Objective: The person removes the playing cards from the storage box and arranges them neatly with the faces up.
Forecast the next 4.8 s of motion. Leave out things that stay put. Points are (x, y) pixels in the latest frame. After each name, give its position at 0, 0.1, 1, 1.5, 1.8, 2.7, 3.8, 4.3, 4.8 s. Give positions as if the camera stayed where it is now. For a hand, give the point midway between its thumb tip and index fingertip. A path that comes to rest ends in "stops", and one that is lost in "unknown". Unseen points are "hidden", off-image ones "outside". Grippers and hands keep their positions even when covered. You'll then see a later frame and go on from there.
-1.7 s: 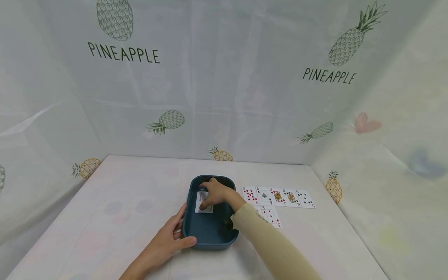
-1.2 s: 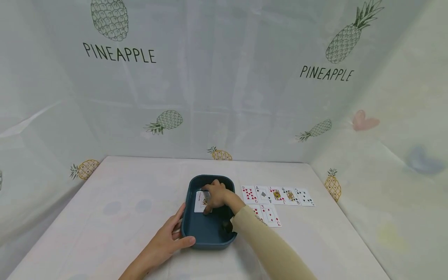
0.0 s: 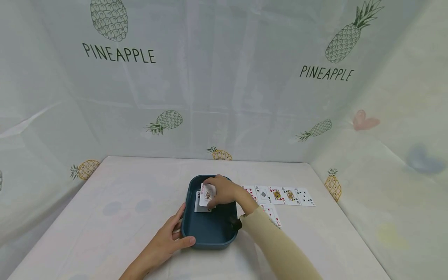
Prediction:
joker playing card: (208, 195) (210, 194) (269, 207) (282, 212) (285, 210) (286, 215) stops
right hand: (204, 198) (207, 197) (269, 211) (283, 214) (287, 214) (290, 218) stops

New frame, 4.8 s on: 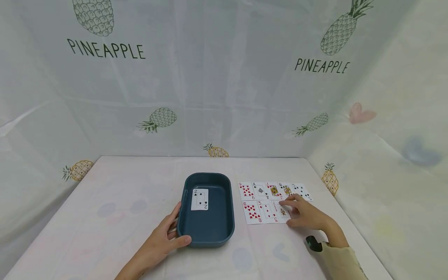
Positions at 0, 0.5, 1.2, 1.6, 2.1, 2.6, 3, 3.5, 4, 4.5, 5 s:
right hand: (286, 217) (286, 212) (261, 193) (225, 184) (198, 188) (192, 195) (196, 200) (196, 202) (196, 203) (197, 203) (200, 202)

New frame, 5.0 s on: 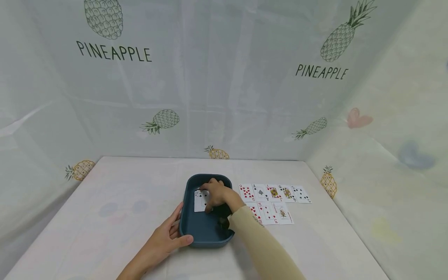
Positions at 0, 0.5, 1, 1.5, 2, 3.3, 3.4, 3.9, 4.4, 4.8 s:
two of spades card: (202, 201) (204, 198) (216, 191) (243, 193) (274, 203) (298, 213) stops
right hand: (202, 203) (202, 201) (213, 194) (243, 196) (275, 205) (302, 218) stops

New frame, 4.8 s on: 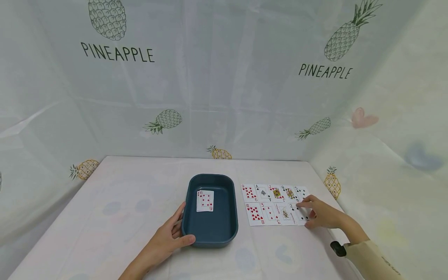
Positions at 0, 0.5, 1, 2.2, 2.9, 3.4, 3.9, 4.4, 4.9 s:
five of diamonds card: (205, 201) (205, 201) (205, 201) (205, 201) (204, 201) (205, 198) (205, 194) (227, 188) (256, 196)
right hand: (304, 220) (303, 218) (278, 195) (199, 196) (202, 202) (202, 200) (203, 196) (225, 191) (256, 198)

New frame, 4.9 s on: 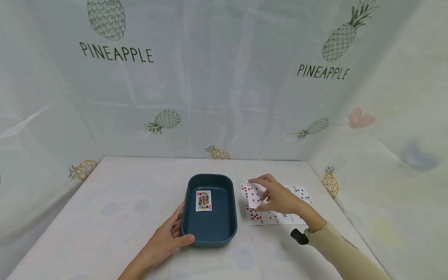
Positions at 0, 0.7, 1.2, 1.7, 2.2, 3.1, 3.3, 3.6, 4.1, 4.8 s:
five of diamonds card: (255, 195) (301, 203) (313, 211) (314, 214) stops
right hand: (255, 198) (304, 206) (319, 215) (319, 219) (318, 220) (287, 200) (271, 194) (249, 186) (220, 177) (201, 191)

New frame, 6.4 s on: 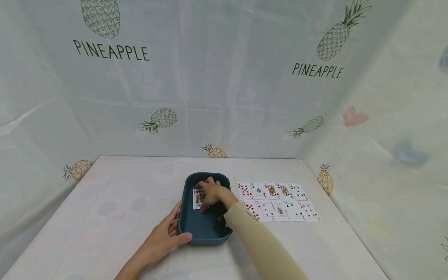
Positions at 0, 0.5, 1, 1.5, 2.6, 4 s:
king of hearts card: (201, 199) (200, 198) (216, 190) (260, 189) (320, 203) (324, 210)
right hand: (197, 202) (196, 201) (212, 192) (258, 192) (322, 208) (325, 214)

